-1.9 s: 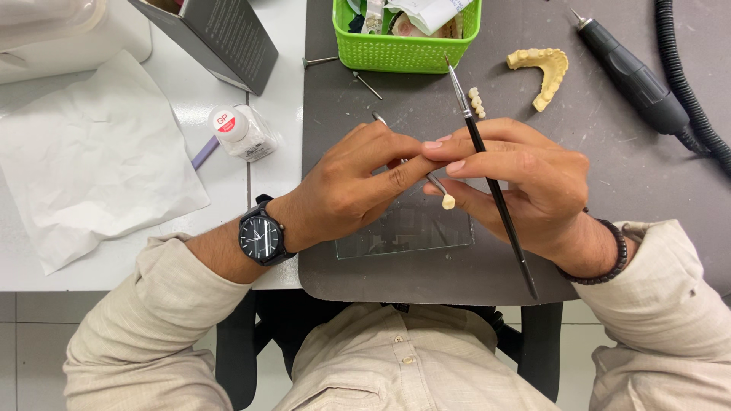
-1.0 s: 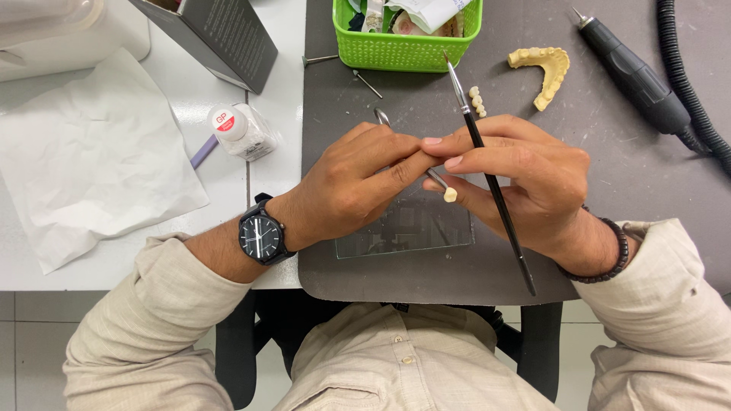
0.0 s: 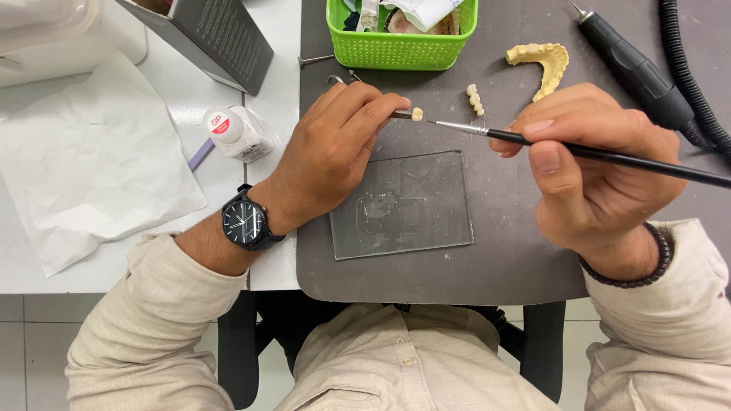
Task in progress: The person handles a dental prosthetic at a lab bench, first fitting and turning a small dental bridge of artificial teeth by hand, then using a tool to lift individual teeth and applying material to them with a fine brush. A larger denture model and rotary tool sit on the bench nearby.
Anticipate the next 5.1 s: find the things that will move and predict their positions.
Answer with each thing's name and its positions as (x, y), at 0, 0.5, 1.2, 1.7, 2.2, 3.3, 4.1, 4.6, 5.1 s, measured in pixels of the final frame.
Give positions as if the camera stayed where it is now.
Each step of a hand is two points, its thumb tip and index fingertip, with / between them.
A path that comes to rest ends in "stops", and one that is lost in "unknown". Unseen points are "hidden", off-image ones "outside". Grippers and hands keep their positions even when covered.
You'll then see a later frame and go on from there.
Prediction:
fine black-handled brush: (588, 152) (582, 170) (581, 169) (581, 173) (579, 175) (578, 178) stops
right hand: (543, 138)/(544, 123) (511, 147)/(526, 132) (512, 144)/(525, 134) (508, 148)/(523, 137) (505, 150)/(518, 136) (507, 148)/(518, 141) stops

